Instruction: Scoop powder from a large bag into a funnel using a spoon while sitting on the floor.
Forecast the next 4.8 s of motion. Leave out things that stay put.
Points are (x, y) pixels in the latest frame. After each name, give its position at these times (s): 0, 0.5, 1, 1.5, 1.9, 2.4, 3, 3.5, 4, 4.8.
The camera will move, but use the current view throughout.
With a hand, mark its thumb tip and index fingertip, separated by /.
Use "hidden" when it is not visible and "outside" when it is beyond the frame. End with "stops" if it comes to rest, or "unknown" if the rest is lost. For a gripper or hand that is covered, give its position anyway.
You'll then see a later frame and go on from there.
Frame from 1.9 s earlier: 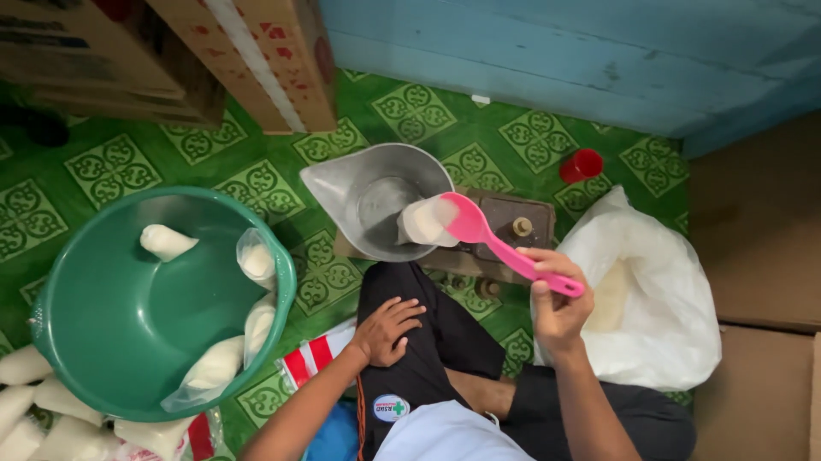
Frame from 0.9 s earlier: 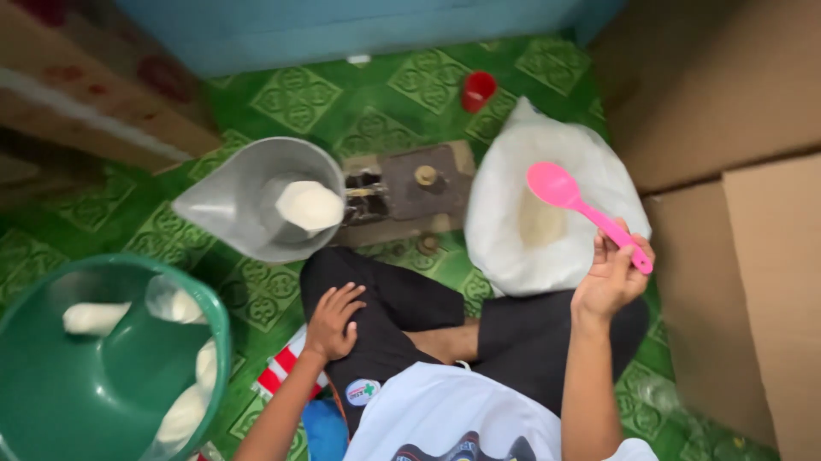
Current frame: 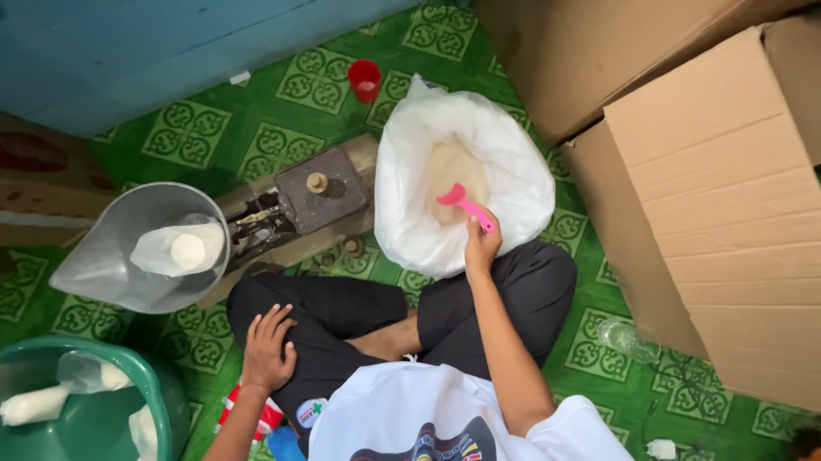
pink plastic spoon: (467, 206) (495, 200) (442, 193) (279, 234) (200, 266) (170, 293) (486, 214) (468, 207) (465, 199) (492, 188)
left hand: (291, 345)/(295, 324) (291, 346)/(295, 323) (288, 349)/(293, 327) (283, 353)/(289, 332) (275, 356)/(283, 337) (275, 355)/(283, 335) (285, 347)/(290, 326) (293, 346)/(297, 324) stops
right hand: (476, 215)/(481, 207) (521, 227)/(528, 216) (497, 218)/(497, 203) (336, 238)/(334, 223) (234, 276)/(239, 263) (201, 315)/(191, 310) (503, 229)/(511, 222) (474, 219)/(483, 211) (471, 209)/(480, 203) (527, 220)/(536, 212)

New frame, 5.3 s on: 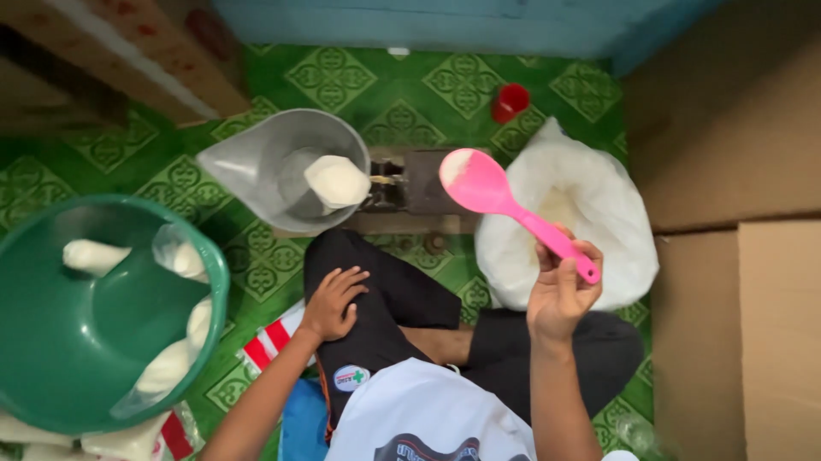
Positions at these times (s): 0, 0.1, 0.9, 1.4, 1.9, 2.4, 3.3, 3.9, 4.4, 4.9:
pink plastic spoon: (517, 213) (482, 210) (357, 219) (450, 199) (610, 260) (575, 263) (566, 262) (597, 259) (625, 247) (517, 216)
left hand: (354, 308)/(366, 292) (354, 308)/(366, 293) (347, 307)/(358, 292) (348, 306)/(361, 291) (358, 304)/(369, 288) (457, 269)/(469, 277) (475, 240)/(488, 255) (455, 325)/(455, 319) (456, 359)/(447, 349) (450, 353)/(446, 344)
right hand: (572, 258)/(578, 246) (535, 251)/(543, 238) (370, 252)/(369, 251) (490, 236)/(500, 229) (630, 285)/(639, 284) (579, 273)/(586, 266) (580, 273)/(583, 267) (624, 300)/(626, 293) (664, 293)/(671, 283) (587, 249)/(585, 234)

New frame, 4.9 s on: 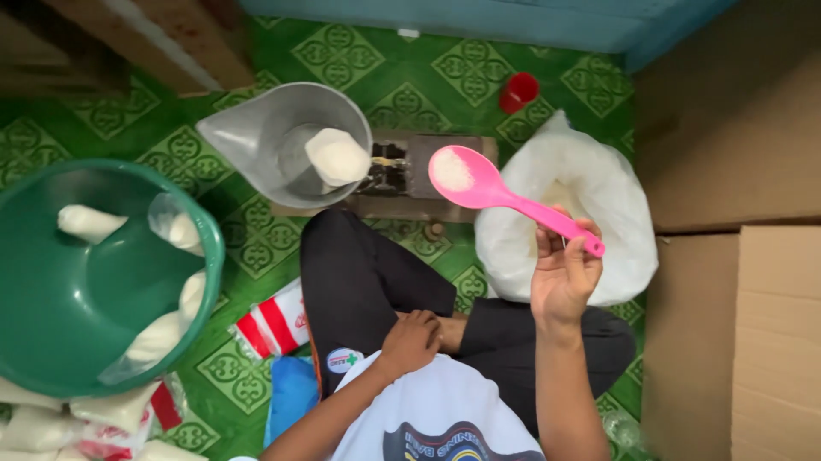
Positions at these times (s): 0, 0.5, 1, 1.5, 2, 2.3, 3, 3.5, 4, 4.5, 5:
pink plastic spoon: (516, 202) (404, 175) (346, 195) (471, 179) (621, 247) (594, 262) (565, 259) (560, 253) (602, 254) (568, 217) (441, 183)
right hand: (584, 238)/(582, 223) (446, 197)/(454, 184) (353, 224)/(356, 219) (517, 226)/(529, 210) (634, 269)/(646, 270) (592, 271)/(597, 262) (574, 270)/(578, 263) (573, 270)/(578, 267) (635, 296)/(635, 290) (632, 263)/(630, 251) (502, 204)/(505, 193)

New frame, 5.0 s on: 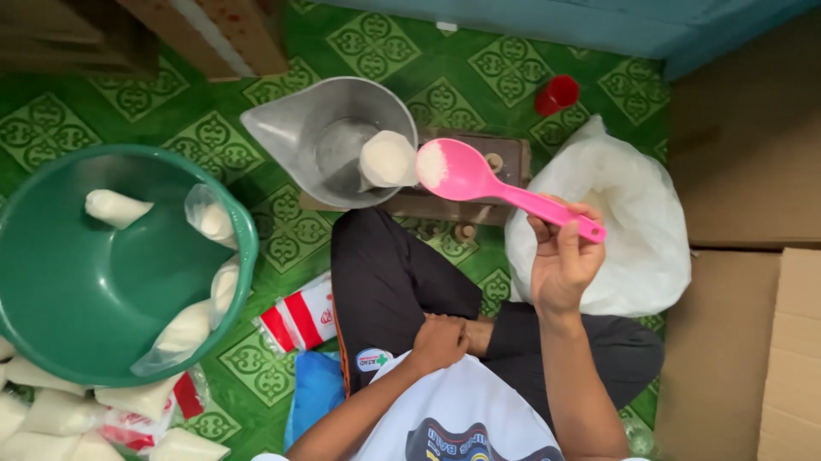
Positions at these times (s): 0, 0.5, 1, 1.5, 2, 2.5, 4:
pink plastic spoon: (508, 193) (449, 185) (451, 198) (639, 229) (617, 265) (606, 238) (663, 258)
left hand: (468, 336)/(460, 335) (467, 333)/(459, 331) (465, 333)/(457, 332) (465, 334)/(457, 333) (462, 324)/(448, 326) (474, 297)/(458, 321) (472, 299)/(451, 321)
right hand: (576, 221)/(576, 208) (485, 210)/(489, 201) (471, 238)/(477, 228) (684, 276)/(687, 269) (621, 277)/(633, 279) (611, 251)/(621, 252) (687, 304)/(692, 300)

